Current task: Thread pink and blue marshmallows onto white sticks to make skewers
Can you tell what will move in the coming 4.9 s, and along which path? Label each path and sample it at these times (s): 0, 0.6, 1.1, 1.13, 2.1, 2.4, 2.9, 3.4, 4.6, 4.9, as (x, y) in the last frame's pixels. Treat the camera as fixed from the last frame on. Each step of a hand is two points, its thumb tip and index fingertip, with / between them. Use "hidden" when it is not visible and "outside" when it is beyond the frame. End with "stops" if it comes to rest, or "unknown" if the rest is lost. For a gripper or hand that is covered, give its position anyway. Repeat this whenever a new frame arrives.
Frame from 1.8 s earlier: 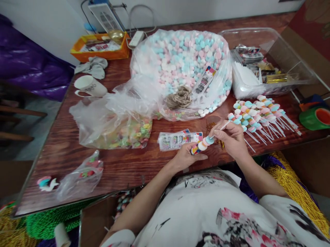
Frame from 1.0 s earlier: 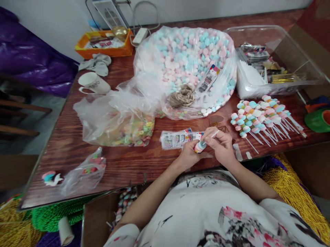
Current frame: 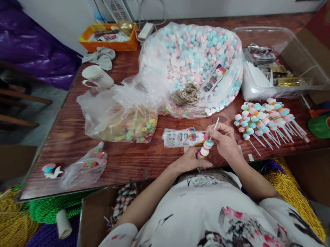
marshmallow skewer with blue bottom marshmallow: (206, 148) (205, 146) (209, 141) (210, 141) (207, 147) (206, 146) (203, 147) (206, 150) (199, 154) (199, 155)
clear printed wrapper: (200, 156) (199, 155) (197, 150) (197, 150) (194, 156) (193, 153) (188, 155) (195, 159) stops
left hand: (212, 166)/(208, 159) (214, 165)/(204, 158) (208, 154)/(206, 146) (207, 154)/(205, 145) (205, 159)/(203, 141) (205, 159)/(200, 141) (198, 156)/(191, 155) (206, 162)/(197, 161) (212, 169)/(201, 163) (212, 166)/(200, 162)
right hand: (210, 131)/(214, 136) (208, 129)/(212, 132) (221, 125)/(221, 130) (222, 125)/(222, 129) (219, 134)/(220, 136) (220, 136)/(220, 136) (218, 137)/(219, 138) (214, 140)/(216, 140) (199, 155)/(202, 156) (206, 147)/(204, 147)

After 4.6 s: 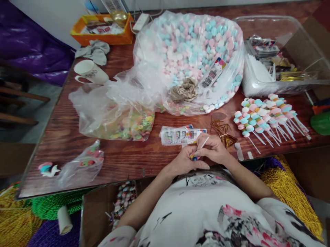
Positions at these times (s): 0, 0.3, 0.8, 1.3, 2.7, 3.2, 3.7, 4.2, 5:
marshmallow skewer with blue bottom marshmallow: (196, 152) (196, 153) (196, 155) (192, 148) hidden (193, 151) (182, 153) (192, 150) (189, 152)
clear printed wrapper: (194, 158) (194, 157) (195, 156) (191, 151) hidden (190, 158) (180, 158) (191, 155) (188, 157)
gold twist tie: hidden hidden hidden hidden hidden hidden (214, 128) (199, 140) (202, 149)
left hand: (210, 168)/(199, 162) (211, 164)/(198, 161) (195, 156)/(199, 150) (194, 144)/(192, 144) (194, 167)/(195, 168) (193, 152)/(193, 156) (186, 144)/(187, 145) (196, 142)/(197, 141) (193, 145)/(194, 146)
right hand: (196, 154)/(200, 155) (203, 146)/(202, 146) (209, 139)/(208, 143) (204, 142)/(203, 139) (199, 161)/(202, 164) (217, 136)/(215, 138) (219, 130)/(216, 133) (199, 143)/(200, 136) (207, 153)/(204, 156)

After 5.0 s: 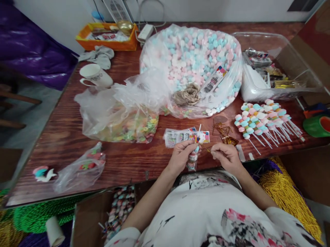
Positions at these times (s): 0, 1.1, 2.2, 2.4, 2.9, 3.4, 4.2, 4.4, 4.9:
marshmallow skewer with blue bottom marshmallow: (194, 152) (197, 161) (194, 159) (197, 159) (208, 166) (203, 179) (204, 155) (211, 147) (199, 142)
clear printed wrapper: (193, 157) (196, 164) (193, 163) (196, 162) (207, 168) (201, 179) (203, 155) (211, 149) (199, 142)
gold twist tie: (207, 149) (199, 146) (198, 150) (201, 149) (208, 159) (209, 152) (211, 140) (211, 137) hidden
left hand: (199, 145)/(199, 147) (201, 156)/(203, 158) (198, 150)/(196, 155) (200, 152)/(199, 158) (211, 164)/(208, 170) (212, 179)/(211, 176) (204, 162)/(206, 160) (210, 169)/(214, 173) (199, 148)/(199, 130)
right hand: (212, 152)/(210, 156) (203, 152)/(199, 152) (201, 154)/(202, 154) (203, 154)/(206, 156) (213, 162)/(215, 167) (217, 179)/(214, 180) (215, 158)/(215, 163) (215, 142)/(216, 147) (206, 142)/(205, 146)

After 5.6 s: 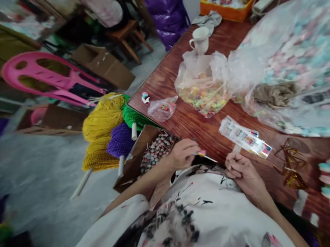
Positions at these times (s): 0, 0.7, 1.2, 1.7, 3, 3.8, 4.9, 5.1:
marshmallow skewer with white bottom marshmallow: hidden hidden hidden hidden outside (305, 148) (304, 159) (307, 159)
clear printed wrapper: (245, 138) (245, 138) (251, 133) (252, 131) (245, 131) (245, 132) (246, 133) (248, 132)
left hand: (192, 153)/(199, 151) (248, 145)/(252, 143) (253, 142)/(251, 141) (252, 138)/(249, 139) (249, 139)/(248, 140) (249, 141)/(247, 142) stops
right hand: (230, 162)/(231, 163) (276, 170)/(275, 170) (291, 173)/(286, 174) outside outside outside outside outside

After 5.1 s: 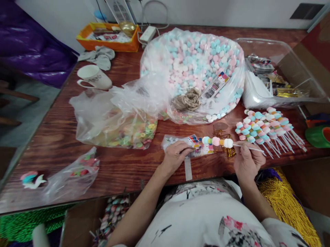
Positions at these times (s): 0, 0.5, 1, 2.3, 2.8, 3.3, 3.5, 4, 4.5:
marshmallow skewer with white bottom marshmallow: (221, 142) (214, 146) (208, 145) (204, 152) (200, 153) (200, 160) (199, 159) (200, 149) (204, 154)
clear printed wrapper: (185, 144) (185, 145) (185, 146) (191, 155) (189, 157) (190, 165) (191, 161) (185, 153) (192, 160)
left hand: (192, 150)/(193, 150) (192, 151)/(192, 150) (192, 153)/(193, 152) (203, 175)/(197, 135) (192, 160)/(187, 160) (202, 175)/(194, 169) (202, 165)/(197, 164) (186, 160)/(183, 146) (189, 162)/(189, 163)
right hand: (243, 147)/(242, 146) (233, 146)/(232, 146) (227, 142)/(226, 142) (217, 144)/(219, 145) (216, 147)/(218, 147) (212, 156)/(213, 155) (210, 154)/(211, 155) (215, 142)/(217, 144) (217, 148)/(218, 148)

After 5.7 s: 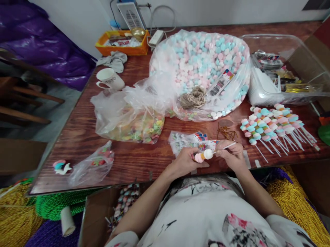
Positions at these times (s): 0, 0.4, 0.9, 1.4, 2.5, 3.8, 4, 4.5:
clear printed wrapper: (195, 157) (200, 165) (203, 153) (199, 152) (199, 156) (193, 155) stops
left hand: (208, 166)/(200, 162) (213, 183)/(210, 167) (212, 162)/(214, 143) (207, 157)/(205, 156) (205, 156)/(202, 156) (200, 160)/(196, 155) (203, 162)/(197, 157) (192, 154)/(193, 152)
right hand: (217, 151)/(219, 153) (216, 148)/(215, 150) (209, 151)/(208, 153) (213, 147)/(212, 149) (208, 148)/(209, 150) (214, 149)/(214, 154) (215, 151)/(215, 156) (207, 158)/(211, 166)

